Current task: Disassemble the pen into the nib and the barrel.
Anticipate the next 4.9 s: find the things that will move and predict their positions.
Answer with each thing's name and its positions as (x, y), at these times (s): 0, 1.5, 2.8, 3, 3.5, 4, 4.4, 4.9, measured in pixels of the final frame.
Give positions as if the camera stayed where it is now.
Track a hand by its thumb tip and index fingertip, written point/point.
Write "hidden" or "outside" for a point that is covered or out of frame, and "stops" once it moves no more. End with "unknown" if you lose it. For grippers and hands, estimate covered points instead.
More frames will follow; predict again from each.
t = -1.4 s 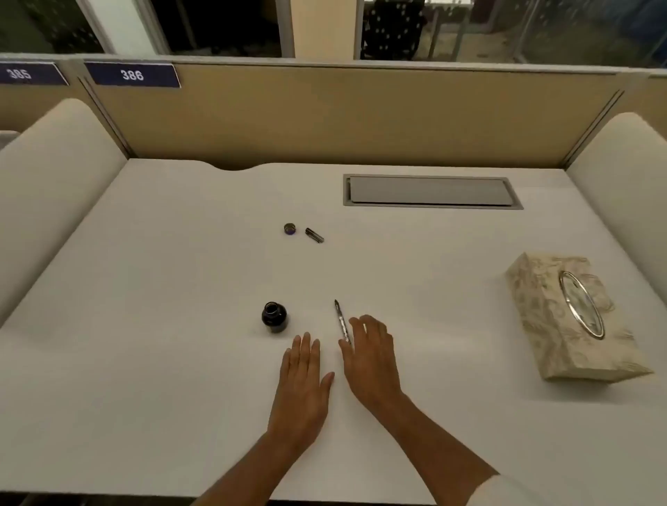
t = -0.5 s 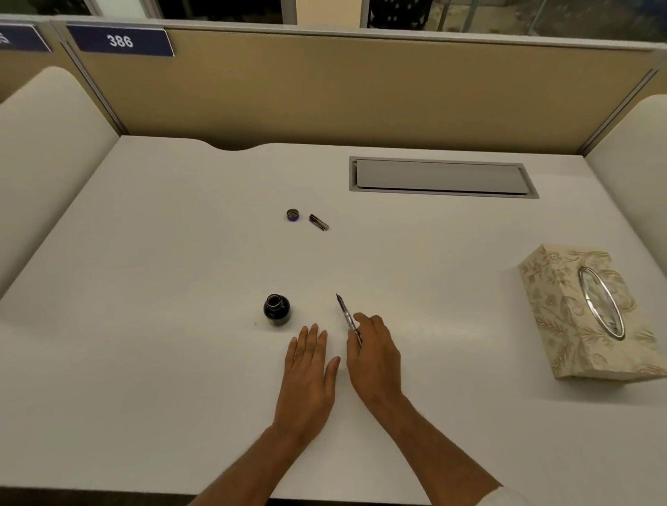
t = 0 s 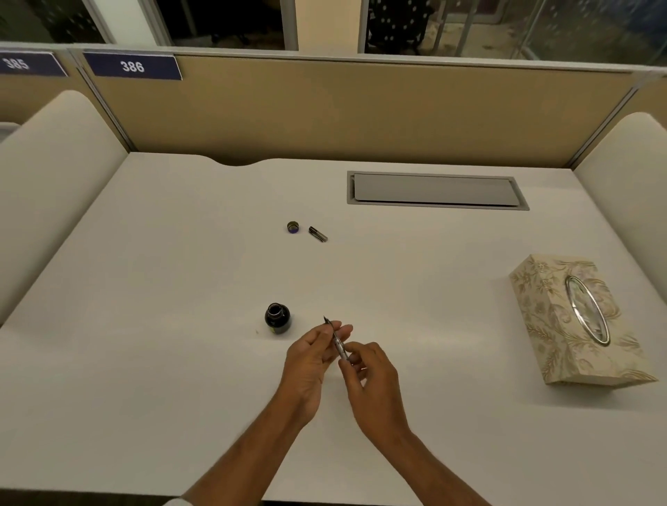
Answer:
pen nib section with red-tipped converter: (335, 335) (339, 334) (338, 332) (339, 333) (340, 334) (336, 331) (322, 323) (321, 349)
silver pen barrel: (345, 356) (358, 370) (359, 374) (357, 376) (356, 377) (361, 381) (370, 371) (367, 336)
left hand: (329, 331)/(341, 328) (334, 324)/(343, 321) (337, 321)/(343, 319) (339, 321)/(345, 320) (339, 322)/(345, 321) (334, 318)/(339, 318) (313, 304)/(315, 302) (313, 330)/(316, 326)
right hand: (344, 358)/(340, 347) (352, 353)/(346, 357) (347, 356)/(343, 354) (348, 353)/(342, 355) (346, 361)/(342, 359) (346, 369)/(347, 361) (375, 380)/(376, 372) (369, 337)/(366, 332)

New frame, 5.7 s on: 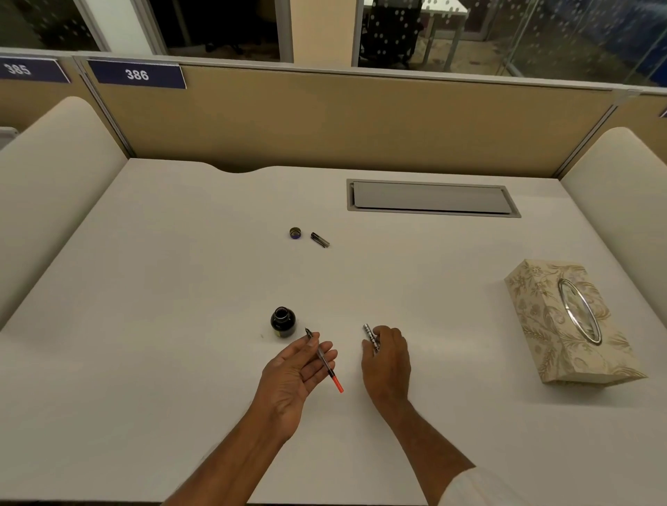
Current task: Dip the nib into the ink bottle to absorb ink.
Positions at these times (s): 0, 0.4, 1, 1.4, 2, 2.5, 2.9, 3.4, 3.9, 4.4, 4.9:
pen nib section with red-tipped converter: (325, 361) (325, 362) (323, 358) (307, 337) (301, 324) (296, 317) (292, 313) (289, 312) stops
left hand: (317, 341)/(321, 337) (318, 344)/(323, 339) (316, 341)/(321, 338) (295, 321)/(304, 320) (296, 319)/(306, 315) (294, 315)/(307, 312) (293, 313)/(302, 307) (289, 311)/(299, 305) stops
right hand: (367, 345)/(372, 337) (368, 346)/(377, 335) (368, 336)/(379, 329) (318, 346)/(321, 370) (310, 328)/(309, 342) (304, 321)/(303, 323) (306, 318)/(296, 309) (307, 316)/(293, 308) (301, 311)/(298, 314) (299, 310)/(294, 309) (297, 309)/(291, 304)

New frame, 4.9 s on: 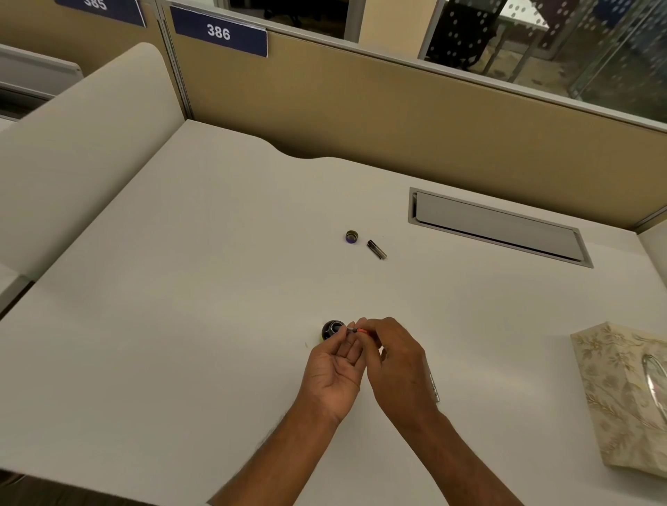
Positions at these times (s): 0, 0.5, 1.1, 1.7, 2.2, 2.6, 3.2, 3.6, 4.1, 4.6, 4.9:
right hand: (365, 335)/(359, 327) (365, 330)/(362, 336) (361, 331)/(361, 331) (365, 327)/(368, 341) (364, 328)/(366, 334) (365, 327)/(369, 340) (364, 334)/(361, 334) (363, 335)/(360, 334) (365, 334)/(360, 335) (364, 329)/(368, 343) (366, 329)/(370, 344)

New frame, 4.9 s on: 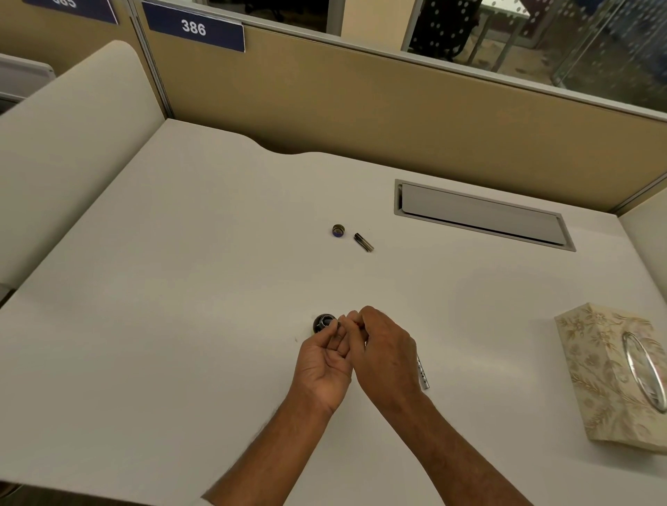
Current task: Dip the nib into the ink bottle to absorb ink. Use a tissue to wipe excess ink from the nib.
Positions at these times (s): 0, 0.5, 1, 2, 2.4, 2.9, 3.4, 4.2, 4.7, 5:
pen nib section with red-tipped converter: (340, 321) (340, 322) (340, 323) (355, 348) (354, 348) (374, 349) (462, 380) (589, 406) (608, 391) (620, 387)
left hand: (343, 324)/(354, 317) (342, 324)/(354, 319) (344, 325)/(356, 320) (352, 340)/(358, 336) (356, 343)/(360, 338) (370, 348)/(380, 344) (463, 375)/(466, 365) (592, 395)/(592, 393) (611, 381)/(609, 380) (625, 377)/(624, 378)
right hand: (352, 321)/(356, 335) (352, 323)/(357, 336) (351, 323)/(356, 338) (365, 360)/(365, 372) (363, 377)/(364, 389) (383, 389)/(377, 396) (522, 411)/(520, 413) outside (639, 364)/(645, 370) (643, 365)/(641, 366)

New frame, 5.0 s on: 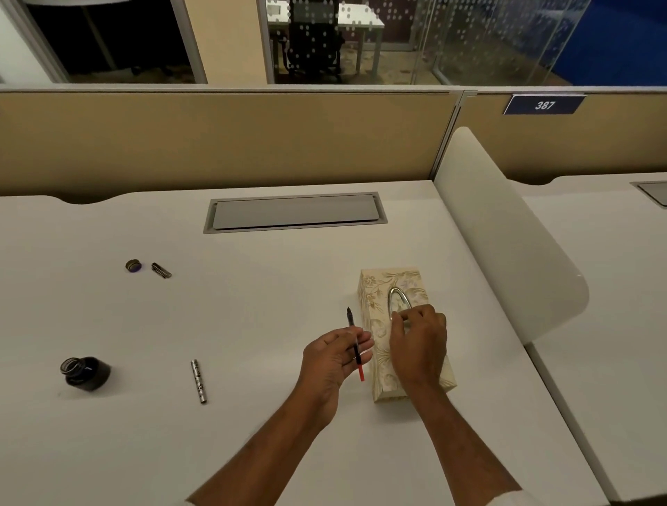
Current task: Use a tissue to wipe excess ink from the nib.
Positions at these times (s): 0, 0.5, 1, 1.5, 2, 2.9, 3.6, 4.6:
pen nib section with red-tipped converter: (355, 344) (370, 346) (369, 346) (369, 347) (369, 346) (343, 341) (264, 387) (218, 469)
ink-stained white tissue: hidden (399, 310) (399, 312) (400, 310) (402, 312) (358, 291) (278, 309) (229, 374)
left hand: (355, 334)/(362, 334) (369, 333)/(377, 333) (371, 332)/(378, 334) (371, 334)/(379, 335) (371, 333)/(379, 335) (341, 321)/(355, 324) (268, 359)/(287, 367) (232, 424)/(254, 447)
right hand: (397, 315)/(400, 317) (402, 316)/(401, 319) (408, 311)/(406, 317) (407, 310)/(407, 313) (406, 320)/(403, 316) (381, 285)/(374, 282) (313, 299)/(290, 293) (223, 389)/(212, 374)

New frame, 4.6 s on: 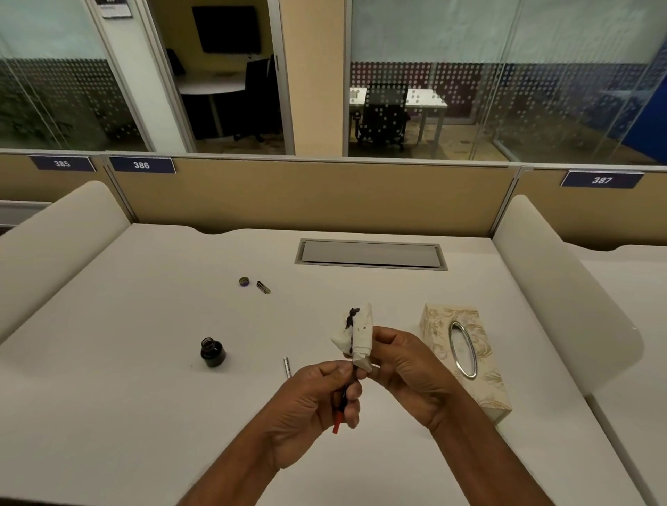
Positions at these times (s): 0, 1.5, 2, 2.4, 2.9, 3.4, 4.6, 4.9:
pen nib section with red-tipped converter: (346, 390) (349, 383) (347, 377) (347, 379) (344, 376) (347, 366) (257, 367) (196, 350)
ink-stained white tissue: (355, 334) (354, 322) (357, 319) (350, 317) (350, 319) (351, 326) (299, 378) (213, 388)
left hand: (355, 366)/(369, 380) (355, 361)/(373, 375) (353, 353)/(372, 369) (356, 355)/(374, 370) (349, 357)/(362, 366) (346, 363)/(357, 367) (243, 350)/(266, 350) (186, 336)/(208, 335)
right hand: (355, 339)/(341, 336) (353, 344)/(341, 329) (366, 332)/(347, 328) (364, 331)/(359, 329) (361, 328)/(357, 330) (361, 334)/(355, 334) (293, 394)/(302, 398) (213, 390)/(208, 370)

